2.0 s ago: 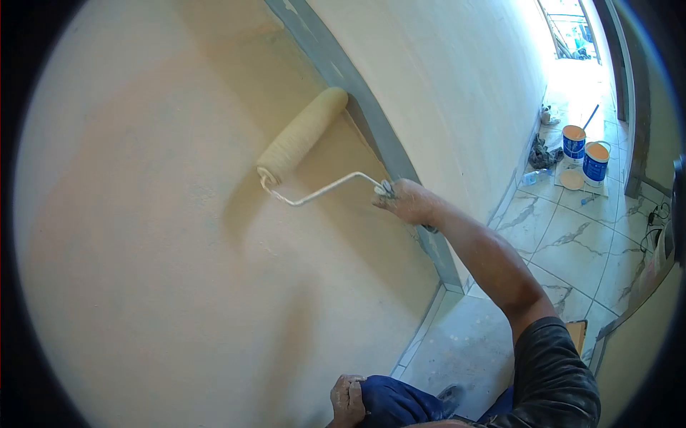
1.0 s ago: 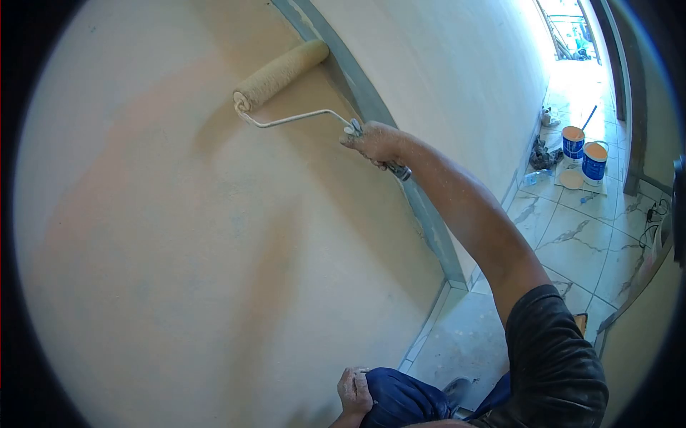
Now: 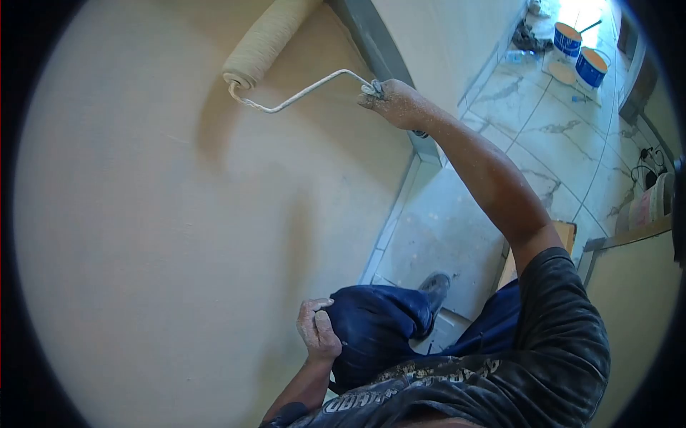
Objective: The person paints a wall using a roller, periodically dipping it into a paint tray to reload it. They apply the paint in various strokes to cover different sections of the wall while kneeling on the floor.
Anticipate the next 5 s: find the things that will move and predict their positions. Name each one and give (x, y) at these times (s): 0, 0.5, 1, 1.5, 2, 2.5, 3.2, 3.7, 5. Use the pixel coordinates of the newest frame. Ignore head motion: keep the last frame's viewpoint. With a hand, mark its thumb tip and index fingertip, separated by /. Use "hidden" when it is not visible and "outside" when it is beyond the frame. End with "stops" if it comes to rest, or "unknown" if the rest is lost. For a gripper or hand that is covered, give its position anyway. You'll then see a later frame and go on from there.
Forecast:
paint roller: (268, 39) (362, 123) (393, 163) (406, 180) (404, 200) (387, 187) (368, 166) (292, 105) (192, 110)
left hand: (320, 312)/(328, 304) (320, 316)/(329, 310) (320, 318)/(327, 312) (323, 318)/(329, 311) (324, 322)/(330, 320) (323, 328)/(330, 323) (327, 324)/(335, 318) stops
right hand: (357, 101)/(377, 111) (412, 174)/(424, 178) (435, 200)/(447, 204) (448, 210)/(457, 212) (447, 229)/(455, 229) (432, 222)/(442, 223) (420, 207)/(432, 210) (381, 160)/(397, 163) (330, 133)/(346, 135)

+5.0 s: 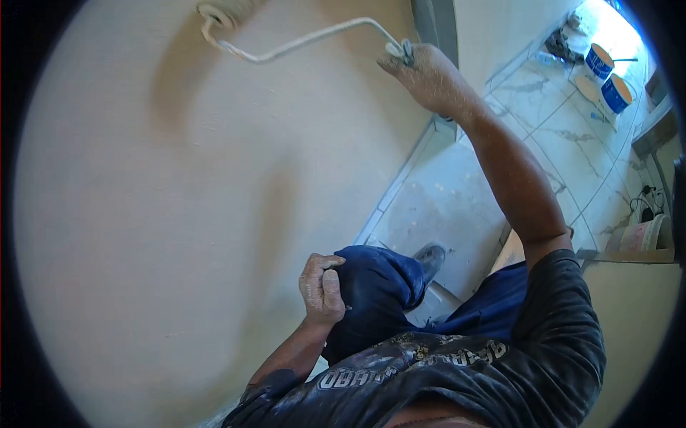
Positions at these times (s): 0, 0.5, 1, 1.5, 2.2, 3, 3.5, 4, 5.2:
paint roller: (232, 9) (380, 117) (404, 158) (411, 169) (428, 171) (421, 201) (393, 197) (394, 202) (362, 169)
left hand: (334, 270)/(341, 264) (325, 277)/(333, 271) (327, 278)/(332, 273) (329, 279)/(335, 271) (320, 288)/(327, 282) (349, 312)/(354, 307) (364, 343)/(363, 338) (350, 355)/(358, 343) (350, 351)/(364, 338)
right hand: (382, 62)/(394, 70) (419, 172)/(428, 176) (438, 197)/(447, 200) (447, 208)/(454, 212) (473, 203)/(483, 205) (461, 246)/(468, 245) (430, 239)/(438, 239) (428, 243)/(436, 244) (410, 221)/(419, 221)

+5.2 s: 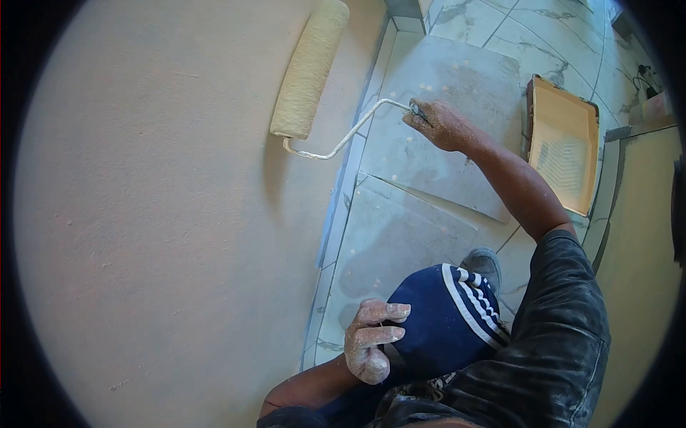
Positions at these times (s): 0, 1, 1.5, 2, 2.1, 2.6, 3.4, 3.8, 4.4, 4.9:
paint roller: (309, 70) hidden hidden (240, 53) (330, 93) (348, 171) (296, 157) (290, 150) (212, 145) (59, 96)
left hand: (379, 365)/(396, 332) (361, 391)/(343, 385) (306, 423)/(320, 384) (314, 391)/(332, 353) (319, 383)/(337, 349) (333, 369)/(350, 338) (331, 375)/(351, 342) (329, 376)/(349, 341) (325, 387)/(345, 352) (328, 393)/(345, 355)

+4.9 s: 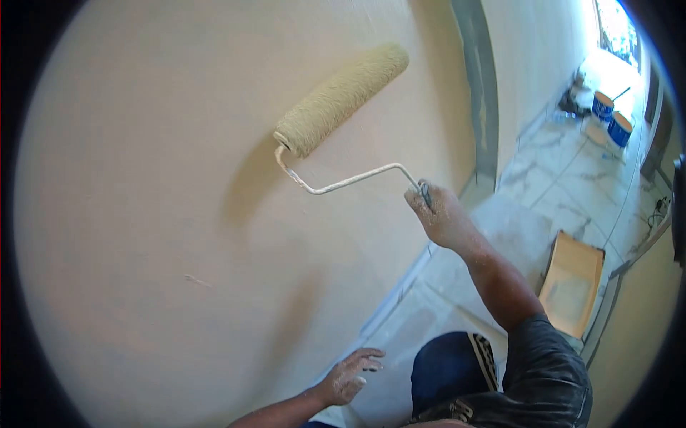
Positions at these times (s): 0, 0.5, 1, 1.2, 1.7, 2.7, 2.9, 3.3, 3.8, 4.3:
paint roller: (341, 100) outside (460, 127) (472, 178) (417, 275) (386, 267) (377, 255) (347, 218) (320, 165) outside
left hand: (364, 381)/(380, 367) (346, 393)/(366, 374) (308, 380)/(340, 373) (308, 375)/(336, 371) (340, 377)/(352, 376) (356, 393)/(355, 389) (357, 390)/(357, 387) (360, 385)/(360, 383) (368, 389)/(371, 385) (367, 381)/(371, 376)
right hand: (408, 194)/(422, 205) (344, 32)/(373, 68) (417, 24)/(427, 58) (458, 185)/(467, 191) (445, 317)/(455, 322) (422, 308)/(431, 312) (418, 300)/(427, 304) (403, 274)/(414, 280) (394, 257)/(408, 264) (292, 86)/(337, 119)

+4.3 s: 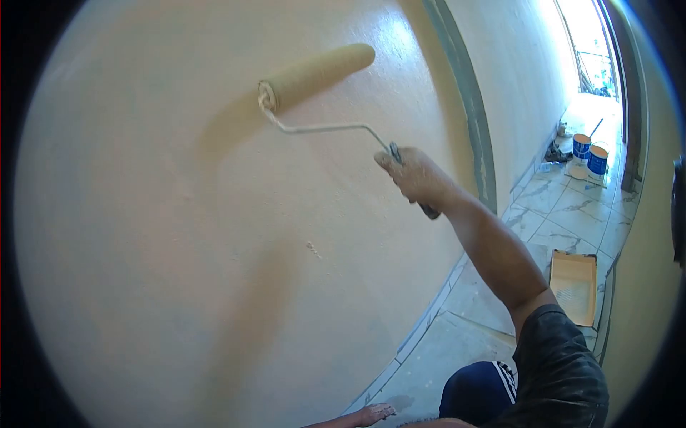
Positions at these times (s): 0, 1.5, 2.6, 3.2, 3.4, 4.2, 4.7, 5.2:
paint roller: (317, 76) (409, 349) (376, 324) (337, 274) (354, 278) (420, 339) (412, 337) (412, 338)
left hand: (391, 417)/(396, 413) (388, 419)/(387, 422) (388, 418)/(386, 427) (384, 423)/(385, 427) (382, 419)/(384, 425) (407, 408)/(404, 417) (398, 411)/(397, 420) (398, 411)/(398, 419)
right hand: (377, 154)/(398, 176) (443, 380)/(452, 380) (415, 364)/(424, 367) (392, 333)/(401, 333) (413, 323)/(421, 325) (455, 369)/(461, 370) (444, 365)/(451, 367) (445, 366)/(451, 369)

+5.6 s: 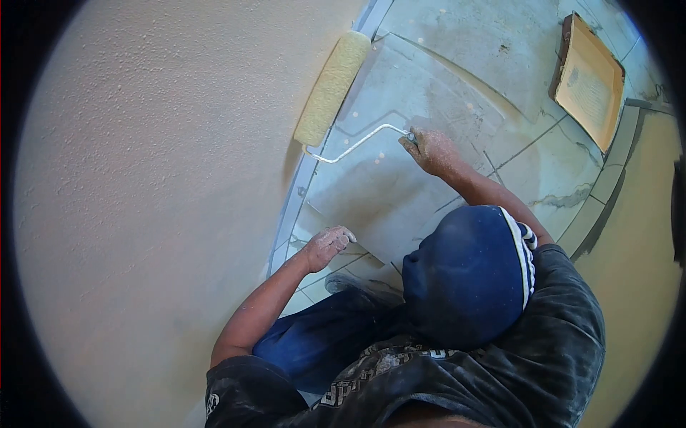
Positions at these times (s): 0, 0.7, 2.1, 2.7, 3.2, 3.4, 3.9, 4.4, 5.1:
paint roller: (332, 89) (336, 90) (283, 105) (109, 105) hidden hidden hidden hidden hidden
left hand: (348, 239)/(351, 243) (347, 240)/(350, 244) (340, 257)/(344, 251) (337, 266)/(343, 252) (328, 268)/(341, 254) (323, 269)/(342, 253) (321, 281)/(339, 264) (330, 262)/(345, 247) (199, 391)/(235, 365)
right hand: (403, 143)/(414, 143) (406, 143)/(417, 142) (360, 163)/(377, 159) (272, 195)/(304, 173) unknown

